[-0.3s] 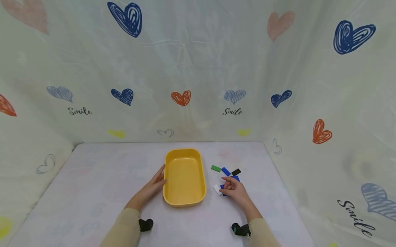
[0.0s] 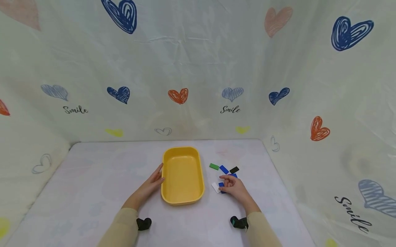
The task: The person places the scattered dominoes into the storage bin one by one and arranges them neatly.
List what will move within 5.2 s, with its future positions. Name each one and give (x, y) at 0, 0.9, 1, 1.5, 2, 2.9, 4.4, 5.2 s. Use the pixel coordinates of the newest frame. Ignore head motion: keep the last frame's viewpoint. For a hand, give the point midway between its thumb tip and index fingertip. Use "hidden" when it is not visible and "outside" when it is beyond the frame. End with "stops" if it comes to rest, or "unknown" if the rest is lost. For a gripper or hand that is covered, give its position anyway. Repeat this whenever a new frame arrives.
white domino: (215, 187) (215, 187) (215, 187) (215, 186) (214, 182) (202, 167) (172, 159) (171, 160)
right hand: (217, 185) (213, 190) (213, 190) (213, 188) (212, 185) (200, 169) (171, 160) (169, 163)

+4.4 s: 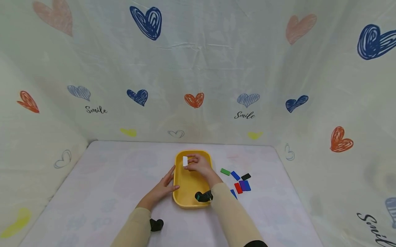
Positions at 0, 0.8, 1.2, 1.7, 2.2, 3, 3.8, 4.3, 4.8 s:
right hand: (183, 162) (181, 165) (181, 166) (180, 166) (181, 166) (181, 167) (182, 162) (184, 162) (198, 162)

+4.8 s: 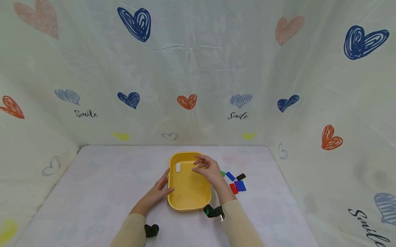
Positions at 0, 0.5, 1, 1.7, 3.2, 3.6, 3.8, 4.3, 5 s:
blue domino: (228, 196) (228, 196) (228, 196) (228, 196) (228, 195) (227, 195) (227, 195) (227, 195) (224, 188)
right hand: (192, 163) (213, 172) (225, 182) (228, 192) (225, 198) (225, 198) (224, 199) (225, 199) (222, 191)

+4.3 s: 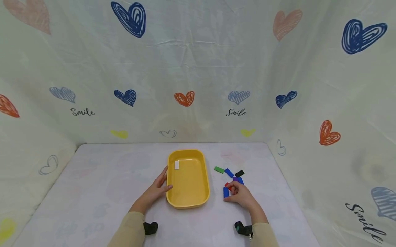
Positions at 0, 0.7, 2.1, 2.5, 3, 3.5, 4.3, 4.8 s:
blue domino: (226, 192) (223, 185) (192, 166) (186, 163) (181, 162) (180, 161) (181, 162) (182, 164)
right hand: (223, 196) (220, 188) (190, 168) (183, 165) (178, 163) (177, 162) (179, 164) (179, 166)

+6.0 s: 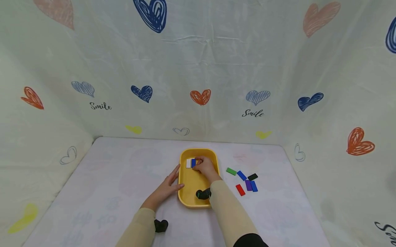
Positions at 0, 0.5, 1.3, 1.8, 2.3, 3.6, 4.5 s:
right hand: (191, 165) (191, 165) (190, 165) (190, 165) (191, 165) (210, 160) (245, 182)

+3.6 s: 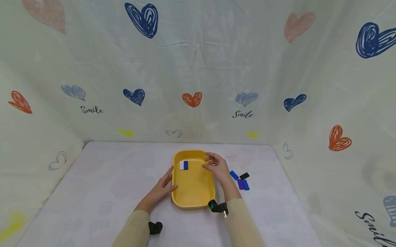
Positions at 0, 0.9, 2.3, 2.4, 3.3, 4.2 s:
right hand: (203, 161) (237, 181) (246, 187) stops

